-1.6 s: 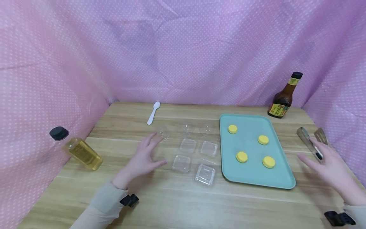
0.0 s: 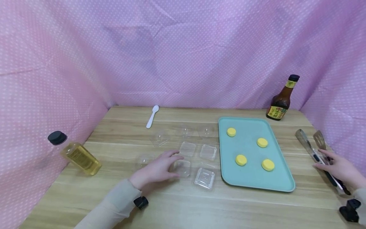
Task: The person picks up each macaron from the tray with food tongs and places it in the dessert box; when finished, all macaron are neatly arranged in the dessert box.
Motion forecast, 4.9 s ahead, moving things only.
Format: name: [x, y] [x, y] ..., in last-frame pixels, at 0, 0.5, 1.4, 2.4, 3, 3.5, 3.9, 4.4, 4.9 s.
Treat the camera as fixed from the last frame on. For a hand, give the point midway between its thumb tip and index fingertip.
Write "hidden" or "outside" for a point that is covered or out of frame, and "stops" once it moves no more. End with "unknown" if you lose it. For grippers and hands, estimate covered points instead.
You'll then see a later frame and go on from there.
metal food tongs: [324, 160] [322, 159] [316, 151] [284, 143] [279, 149] [277, 156] [276, 157] stops
right hand: [321, 156] [323, 156] [319, 153] [285, 147] [277, 155] [275, 161] [275, 163] stops

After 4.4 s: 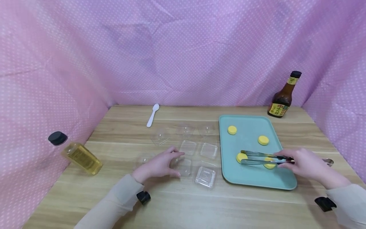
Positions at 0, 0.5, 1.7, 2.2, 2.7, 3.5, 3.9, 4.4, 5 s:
metal food tongs: [277, 160] [277, 160] [266, 155] [260, 157] [257, 157] [257, 153] [253, 152] [243, 151] [226, 153]
yellow macaron: [242, 158] [242, 158] [226, 158] [226, 158] [226, 158] [226, 151] [221, 150] [211, 150] [195, 153]
right hand: [278, 163] [277, 162] [265, 158] [258, 159] [257, 160] [257, 156] [253, 155] [241, 154] [223, 155]

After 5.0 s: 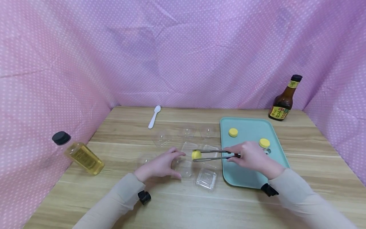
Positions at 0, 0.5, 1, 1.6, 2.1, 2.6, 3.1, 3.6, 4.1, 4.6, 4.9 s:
metal food tongs: [227, 155] [218, 159] [215, 159] [213, 159] [210, 160] [212, 160] [212, 159] [218, 158] [229, 157] [240, 153] [250, 152]
yellow macaron: [196, 155] [188, 161] [186, 163] [185, 163] [182, 166] [183, 167] [186, 165] stops
left hand: [183, 168] [183, 168] [183, 168] [183, 168] [182, 168] [182, 168] [182, 168] [182, 168] [181, 167] [186, 163] [194, 165]
right hand: [225, 157] [216, 161] [213, 162] [211, 162] [208, 164] [209, 163] [210, 162] [214, 161] [226, 160] [238, 157] [247, 155]

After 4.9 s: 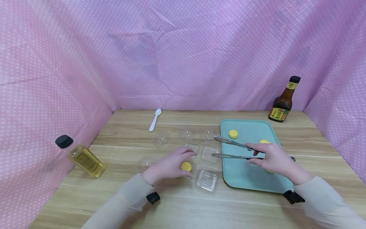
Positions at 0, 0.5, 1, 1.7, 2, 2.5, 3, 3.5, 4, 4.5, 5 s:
metal food tongs: [249, 153] [260, 154] [268, 157] [282, 158] [295, 161] [307, 167] [309, 171] [307, 173] [306, 172] [304, 172] [302, 169]
left hand: [194, 167] [204, 177] [206, 180] stops
right hand: [247, 156] [258, 157] [267, 160] [282, 161] [294, 163] [305, 170] [308, 175] [307, 179] [305, 178] [304, 178] [303, 174]

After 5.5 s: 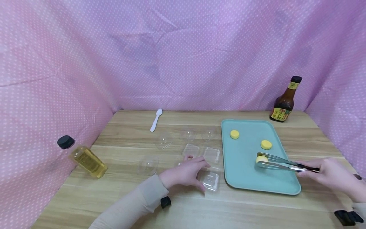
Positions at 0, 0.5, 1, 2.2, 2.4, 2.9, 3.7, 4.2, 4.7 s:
metal food tongs: [298, 167] [287, 166] [272, 166] [246, 174] [246, 175] [242, 176] [241, 175] [241, 174] [246, 171]
yellow macaron: [262, 160] [252, 161] [238, 162] [216, 175] [215, 177] [212, 179] [210, 179] stops
right hand: [299, 171] [287, 170] [271, 168] [246, 177] [244, 178] [242, 179] [239, 178] [241, 176] [246, 174]

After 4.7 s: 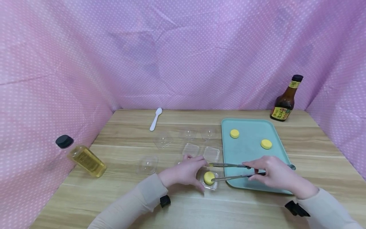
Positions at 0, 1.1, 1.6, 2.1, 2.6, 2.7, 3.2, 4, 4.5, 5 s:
metal food tongs: [246, 171] [254, 171] [258, 171] [261, 170] [265, 169] [265, 168] [272, 162] [292, 150] [297, 151] [299, 152]
left hand: [206, 182] [203, 162] [204, 147] [209, 149] [211, 151] stops
right hand: [246, 174] [252, 174] [256, 174] [259, 174] [263, 173] [264, 173] [272, 165] [293, 151] [299, 152] [301, 154]

